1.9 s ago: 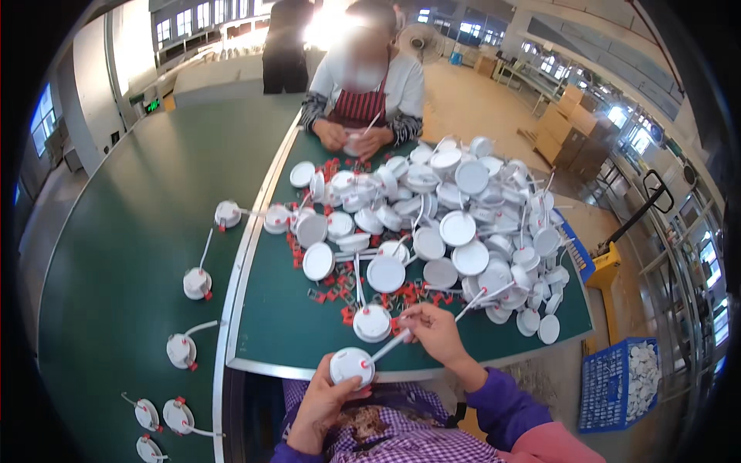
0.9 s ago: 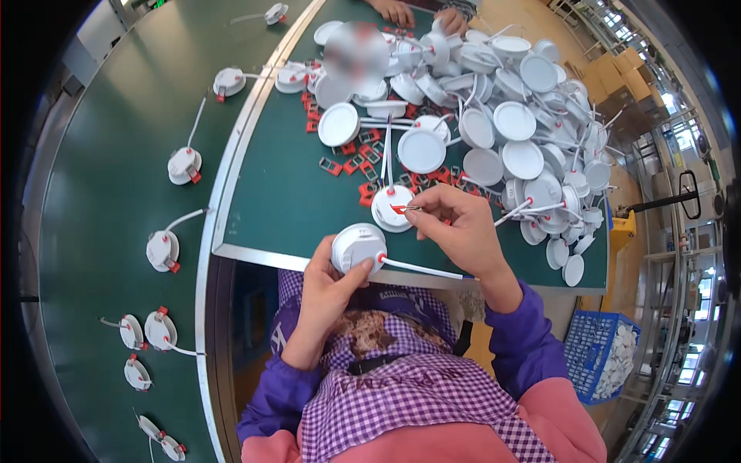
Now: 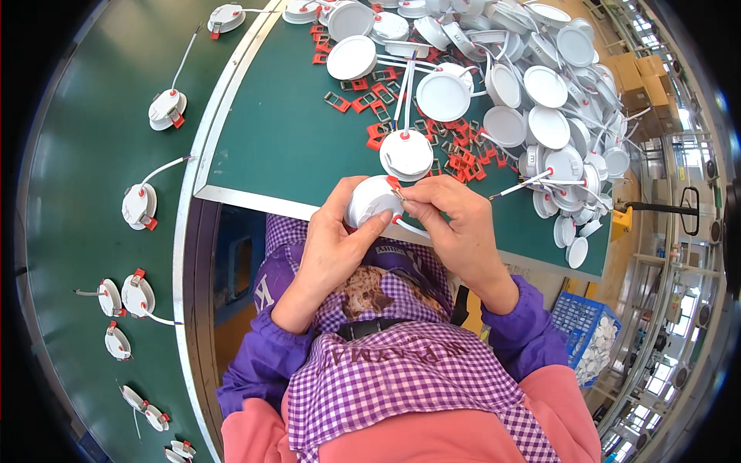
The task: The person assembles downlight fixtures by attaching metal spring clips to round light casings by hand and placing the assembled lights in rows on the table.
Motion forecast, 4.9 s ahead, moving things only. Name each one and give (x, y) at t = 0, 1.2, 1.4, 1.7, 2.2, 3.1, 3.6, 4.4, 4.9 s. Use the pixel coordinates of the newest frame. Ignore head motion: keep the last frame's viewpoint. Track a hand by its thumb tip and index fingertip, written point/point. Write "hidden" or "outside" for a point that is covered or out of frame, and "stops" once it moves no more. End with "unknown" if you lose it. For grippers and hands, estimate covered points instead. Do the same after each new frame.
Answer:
white round downlight with cable: (373, 203) (383, 212) (380, 222) (199, 178) (156, 205) (96, 258) stops
white round downlight with cable: (406, 154) (406, 154) (406, 154) (406, 154) (409, 148) (363, 178) (369, 187) (358, 172) (361, 170)
red-tipped metal spring clip: (396, 188) (408, 193) (403, 203) (202, 150) (161, 190) (107, 265) stops
red-tipped metal spring clip: hidden hidden hidden hidden hidden (435, 163) (423, 152) (383, 158) (389, 154)
left hand: (389, 215)/(379, 183) (395, 225)/(391, 195) (393, 237)/(389, 205) (200, 174)/(192, 163) (91, 217)/(75, 222) (344, 170)/(349, 158) (361, 186)/(352, 164) (363, 178)/(350, 159) (368, 180)/(357, 159)
right hand: (412, 204)/(408, 191) (413, 211)/(420, 174) (412, 218)/(413, 183) (464, 178)/(463, 171) (412, 176)/(435, 125) (441, 148)/(443, 134) (421, 156)/(426, 136) (396, 173)/(395, 163) (393, 173)/(395, 167)

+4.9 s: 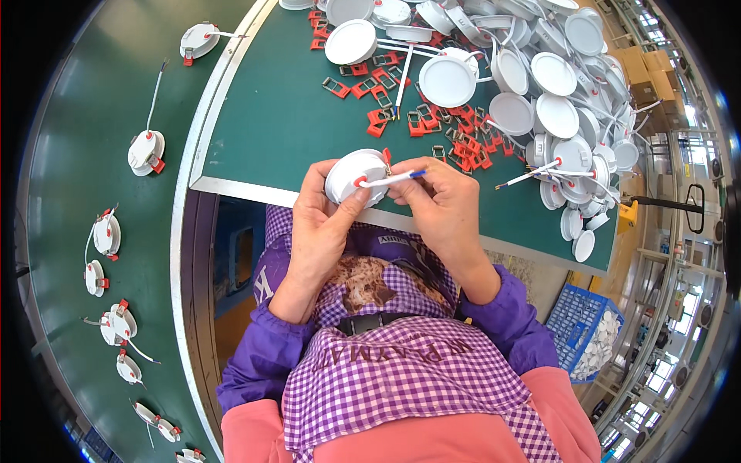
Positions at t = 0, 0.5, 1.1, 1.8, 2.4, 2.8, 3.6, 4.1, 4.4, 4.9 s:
white round downlight with cable: (357, 179) (357, 192) (363, 178) (384, 161) (380, 148) (381, 147) (346, 136) (168, 150) (118, 183) (118, 183)
red-tipped metal spring clip: (388, 160) (387, 181) (354, 218) hidden hidden hidden hidden hidden hidden hidden
red-tipped metal spring clip: (439, 154) (439, 154) (442, 152) (408, 149) (400, 142) (404, 141) (370, 137) (179, 137) hidden hidden
left hand: (365, 188)/(353, 164) (360, 215)/(346, 180) (354, 190)/(342, 165) (396, 177)/(384, 156) (398, 171)/(386, 147) (396, 173)/(387, 147) (362, 173)/(354, 148) (174, 158)/(161, 148) (115, 174)/(96, 166) (385, 50)/(373, 13)
right hand: (393, 179)/(395, 173) (385, 203)/(392, 166) (445, 161)/(445, 139) (414, 158)/(410, 147) (415, 159)/(415, 151) (411, 163)/(413, 153) (395, 156)/(393, 132) (397, 122)/(396, 106) (396, 114)/(397, 99) (406, 122)/(412, 113)

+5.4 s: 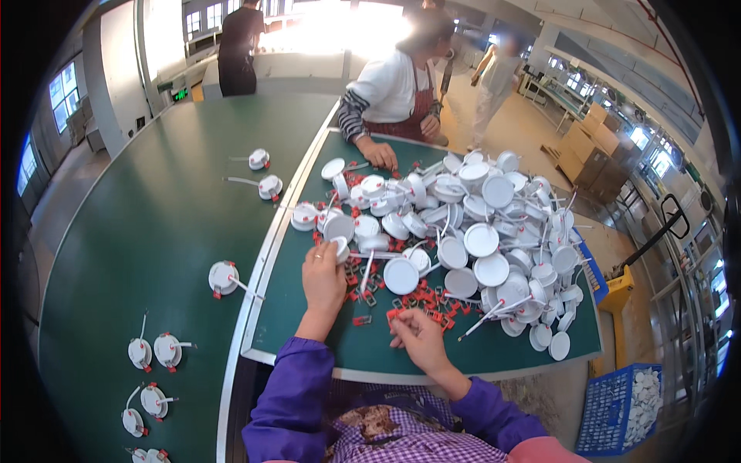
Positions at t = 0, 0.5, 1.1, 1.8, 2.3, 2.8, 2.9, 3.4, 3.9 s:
white round downlight with cable: (336, 249) (334, 310) (348, 336) (352, 336) (357, 339) (361, 344) (361, 346) (364, 364) (333, 353)
red-tipped metal spring clip: (395, 315) (385, 309) (365, 321) (370, 324) (379, 327) (381, 334) (380, 335) (387, 353) (353, 366)
left hand: (338, 263)/(335, 244) (332, 307)/(331, 300) (356, 336)/(344, 328) (361, 339)/(348, 332) (364, 343)/(352, 333) (369, 348)/(357, 339) (368, 347)/(358, 339) (369, 369)/(360, 350) (341, 363)/(328, 344)
right hand: (394, 324)/(393, 324) (388, 314)/(389, 314) (373, 333)/(371, 326) (375, 335)/(373, 332) (380, 335)/(382, 327) (383, 344)/(384, 339) (382, 344)/(384, 338) (381, 364)/(389, 334) (374, 320)/(375, 302)

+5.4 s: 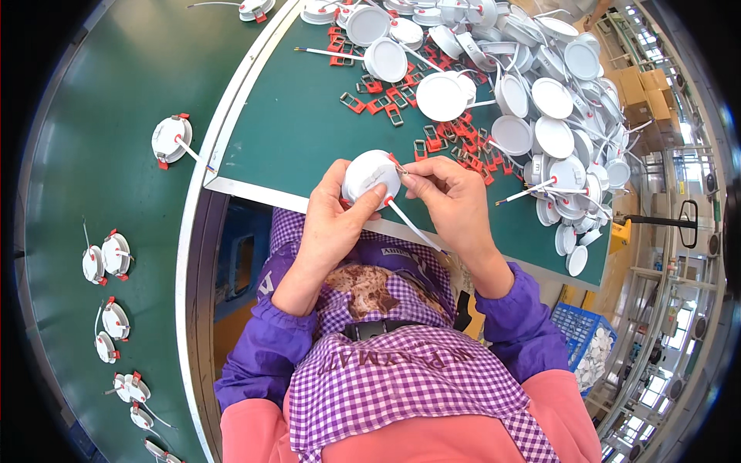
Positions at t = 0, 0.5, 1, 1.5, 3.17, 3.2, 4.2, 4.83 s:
white round downlight with cable: (370, 179) (369, 177) (372, 179) (272, 164) (124, 236) stops
white round downlight with cable: (386, 59) (386, 59) (386, 59) (386, 59) (393, 44) (392, 44) (368, 153) (364, 149)
red-tipped metal spring clip: (396, 163) (396, 159) (402, 161) (298, 137) hidden hidden hidden hidden
red-tipped metal spring clip: (420, 150) (420, 150) (420, 150) (421, 145) (417, 155) (416, 155) (407, 139) (406, 153)
left hand: (383, 186)/(376, 174) (381, 189)/(374, 174) (381, 193)/(377, 164) (269, 171)/(260, 144) (377, 68)/(378, 42) (382, 67)/(383, 40) (327, 137)/(363, 145) (351, 154)/(354, 144)
right hand: (408, 180)/(403, 172) (402, 182)/(401, 172) (406, 176)/(410, 148) (424, 157)/(427, 140) (413, 164)/(416, 161) (413, 163)/(416, 161) (409, 147)/(407, 144) (413, 161)/(408, 156)

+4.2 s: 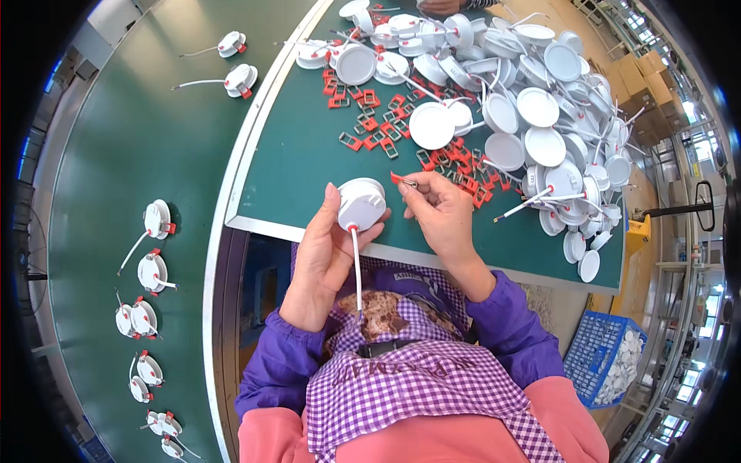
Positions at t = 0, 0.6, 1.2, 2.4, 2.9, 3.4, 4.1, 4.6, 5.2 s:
white round downlight with cable: (360, 204) (357, 199) (362, 205) (354, 224) (347, 220) (376, 230) (370, 230) (369, 223) (373, 218)
red-tipped metal spring clip: (402, 179) (402, 194) (392, 196) (382, 217) (373, 224) (396, 256) hidden hidden hidden
red-tipped metal spring clip: hidden hidden hidden (455, 218) (451, 219) (440, 194) (390, 196) (393, 202) (394, 203)
left hand: (327, 187)/(362, 189) (351, 201)/(355, 189) (373, 210)/(356, 199) (355, 236)/(343, 213) (349, 228)/(342, 205) (373, 217)/(384, 210) (380, 229)/(372, 207) (383, 221)/(373, 204) (393, 217)/(380, 200)
right hand: (405, 187)/(403, 184) (409, 200)/(405, 196) (401, 206)/(396, 202) (375, 232)/(384, 207) (453, 226)/(457, 218) (448, 208)/(450, 198) (403, 200)/(402, 195) (408, 215)/(406, 208) (409, 216)/(407, 209)

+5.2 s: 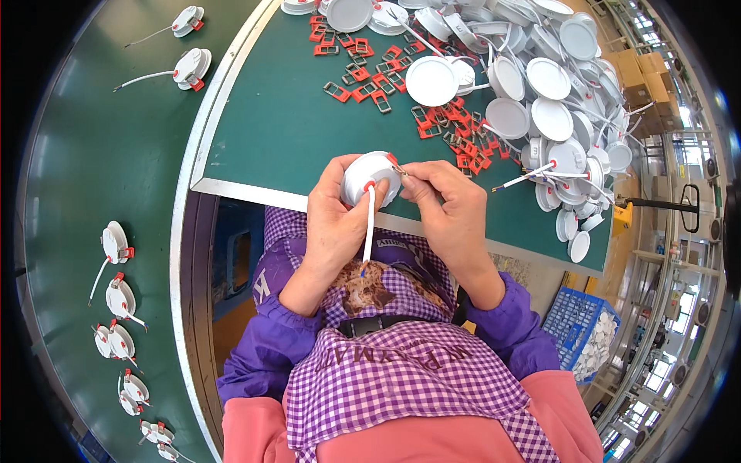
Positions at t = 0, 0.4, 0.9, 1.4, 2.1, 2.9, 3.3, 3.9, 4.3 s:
white round downlight with cable: (370, 181) (375, 184) (371, 174) (372, 176) (371, 182) (130, 208) (136, 204) stops
white round downlight with cable: (431, 81) (431, 81) (431, 81) (431, 81) (431, 81) (431, 81) (431, 81) (404, 78) (393, 154)
red-tipped metal spring clip: (395, 163) (399, 160) (396, 154) (396, 160) (397, 165) (132, 185) (143, 175) stops
red-tipped metal spring clip: hidden hidden hidden hidden hidden (458, 144) (458, 141) (471, 142) (439, 147)
left hand: (390, 181)/(373, 160) (394, 194)/(381, 169) (388, 179)/(373, 159) (390, 182)/(377, 160) (386, 198)/(379, 172) (114, 207)/(103, 201) (289, 112)/(266, 66) (431, 96)/(396, 49) (387, 155)/(377, 126)
right hand: (408, 180)/(406, 172) (413, 178)/(411, 167) (415, 176)/(412, 161) (406, 181)/(407, 172) (396, 186)/(401, 158) (456, 150)/(460, 135) (457, 149)/(463, 140) (469, 151)/(473, 129) (434, 151)/(435, 140)

